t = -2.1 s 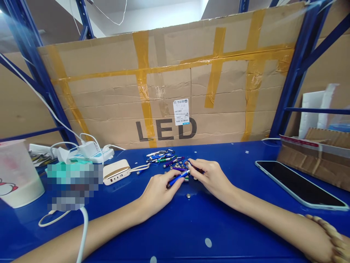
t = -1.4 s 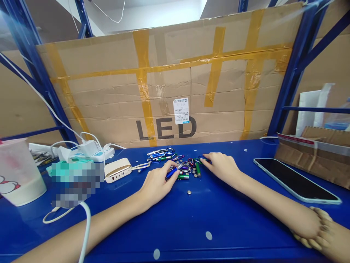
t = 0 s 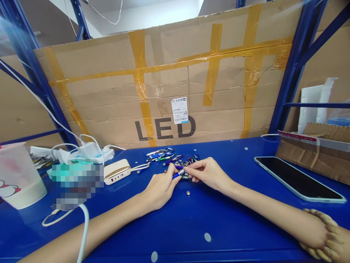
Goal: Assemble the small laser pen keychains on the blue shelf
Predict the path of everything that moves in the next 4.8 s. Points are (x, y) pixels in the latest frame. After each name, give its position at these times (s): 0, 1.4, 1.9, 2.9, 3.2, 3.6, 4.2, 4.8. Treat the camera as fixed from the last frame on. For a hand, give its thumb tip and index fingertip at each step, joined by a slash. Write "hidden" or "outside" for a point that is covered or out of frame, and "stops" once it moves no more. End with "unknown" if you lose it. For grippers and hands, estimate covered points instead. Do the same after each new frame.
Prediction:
blue laser pen: (178, 174) (181, 177) (179, 180) (179, 186) (181, 195) (179, 182) stops
left hand: (179, 175)/(178, 176) (183, 177)/(185, 186) (183, 181)/(181, 176) (186, 188)/(183, 186) (190, 200)/(183, 193) (179, 173)/(172, 168) (162, 164)/(169, 162) (164, 165)/(167, 165)
right hand: (184, 168)/(186, 177) (184, 167)/(196, 181) (190, 160)/(202, 172) (188, 170)/(194, 174) (193, 159)/(193, 162) (205, 153)/(200, 155) (199, 157)/(194, 152) (197, 159)/(193, 153)

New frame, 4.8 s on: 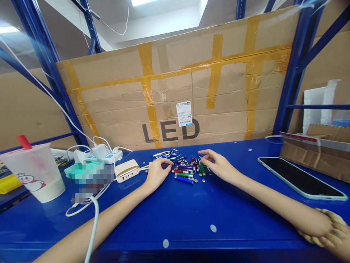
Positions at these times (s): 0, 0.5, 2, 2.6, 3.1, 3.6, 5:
purple laser pen: (166, 164) (164, 159) (179, 175) (178, 178) (178, 177) (179, 179) (180, 183)
purple carabiner with end cap: hidden (173, 156) (196, 172) (189, 169) (190, 171) (193, 178) (198, 183)
left hand: (170, 164)/(174, 165) (169, 156)/(172, 155) (189, 169)/(186, 172) (188, 166)/(187, 168) (189, 170)/(187, 176) (191, 170)/(183, 184) (188, 176)/(183, 191)
right hand: (202, 159)/(198, 154) (198, 166)/(193, 162) (191, 174)/(185, 176) (190, 175)/(189, 175) (191, 170)/(196, 182) (190, 182)/(185, 181) (190, 187)/(192, 189)

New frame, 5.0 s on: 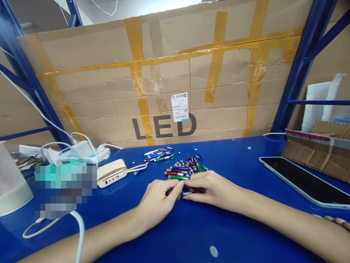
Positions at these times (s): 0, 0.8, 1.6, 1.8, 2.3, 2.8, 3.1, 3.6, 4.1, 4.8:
purple laser pen: (172, 191) (175, 189) (181, 188) (168, 181) (167, 182) (165, 181) (164, 179) (171, 182) (170, 184) (167, 180)
purple carabiner with end cap: (194, 190) (193, 188) (194, 166) (192, 164) (185, 176) (184, 172) (181, 174) (182, 175) (181, 176) (179, 176)
left hand: (183, 181)/(176, 200) (183, 180)/(179, 198) (186, 189)/(189, 182) (178, 175)/(177, 180) (185, 180)/(178, 178) (178, 174)/(172, 181) (175, 172)/(172, 179) (177, 178)/(175, 186) (179, 180)/(173, 187) (179, 175)/(172, 181)
right hand: (185, 197)/(187, 197) (185, 188)/(190, 200) (191, 167)/(195, 178) (192, 165)/(195, 176) (185, 177)/(185, 186) (185, 172)/(183, 182) (181, 179)/(176, 182) (180, 182)/(183, 191) (181, 182)/(173, 184) (182, 183)/(177, 185)

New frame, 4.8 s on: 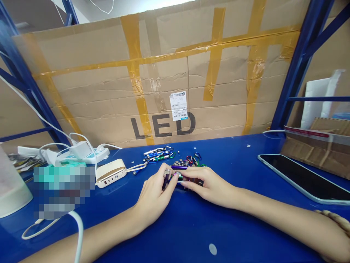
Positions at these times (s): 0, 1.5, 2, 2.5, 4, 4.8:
purple carabiner with end cap: (178, 175) (178, 172) (178, 171) (180, 173) (187, 182) (182, 176)
left hand: (177, 174)/(171, 180) (176, 174)/(175, 172) (178, 174)/(173, 176) (180, 175)/(174, 178) (178, 179)/(175, 184) (180, 181)/(176, 182)
right hand: (181, 182)/(176, 184) (184, 179)/(173, 171) (184, 175)/(175, 171) (182, 179)/(176, 176) (181, 185)/(184, 191) (182, 178)/(177, 181)

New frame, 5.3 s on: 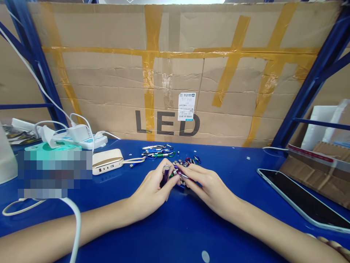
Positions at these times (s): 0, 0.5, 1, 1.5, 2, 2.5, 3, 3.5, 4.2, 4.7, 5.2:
purple laser pen: (165, 175) (165, 175) (169, 177) (167, 177) (170, 177) (181, 191) (166, 174) (167, 176) (169, 174) (168, 172) (164, 170)
purple carabiner with end cap: (180, 173) (180, 172) (181, 174) (182, 173) (182, 172) (181, 170) (181, 170) (190, 164) (206, 162) hidden hidden
left hand: (179, 174)/(174, 178) (177, 172)/(171, 177) (176, 176)/(172, 179) (178, 177)/(171, 179) (178, 177)/(174, 178) (182, 181)/(178, 185) (182, 175)/(172, 175) (183, 179)/(174, 178) (175, 178)/(173, 174) (180, 177)/(173, 172) (178, 174)/(170, 172)
right hand: (184, 178)/(171, 168) (181, 180)/(172, 168) (180, 181)/(184, 192) (183, 176)/(184, 188) (182, 175)/(183, 186) (181, 173)/(185, 188) (182, 176)/(179, 176) (189, 165)/(189, 172) (205, 163)/(211, 172) (188, 178)/(179, 173) (186, 172)/(186, 174)

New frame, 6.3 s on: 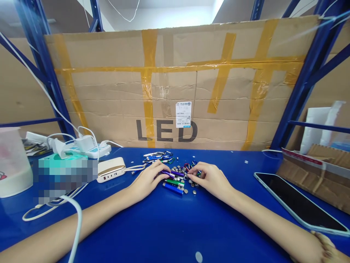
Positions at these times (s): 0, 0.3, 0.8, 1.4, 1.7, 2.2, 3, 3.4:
purple laser pen: (170, 175) (172, 177) (177, 182) (181, 193) (181, 190) (178, 192) stops
left hand: (167, 173)/(171, 173) (168, 175)/(176, 176) (173, 182)/(179, 180) (178, 193)/(183, 191) (177, 190)/(181, 187) (171, 203)/(159, 199) (151, 164)/(148, 163) (145, 166)/(145, 166)
right hand: (189, 175)/(188, 176) (188, 175)/(181, 172) (184, 182)/(182, 184) (193, 170)/(187, 170) (195, 164)/(189, 163) (202, 163)/(197, 162) (197, 166)/(191, 165) (197, 166)/(191, 165)

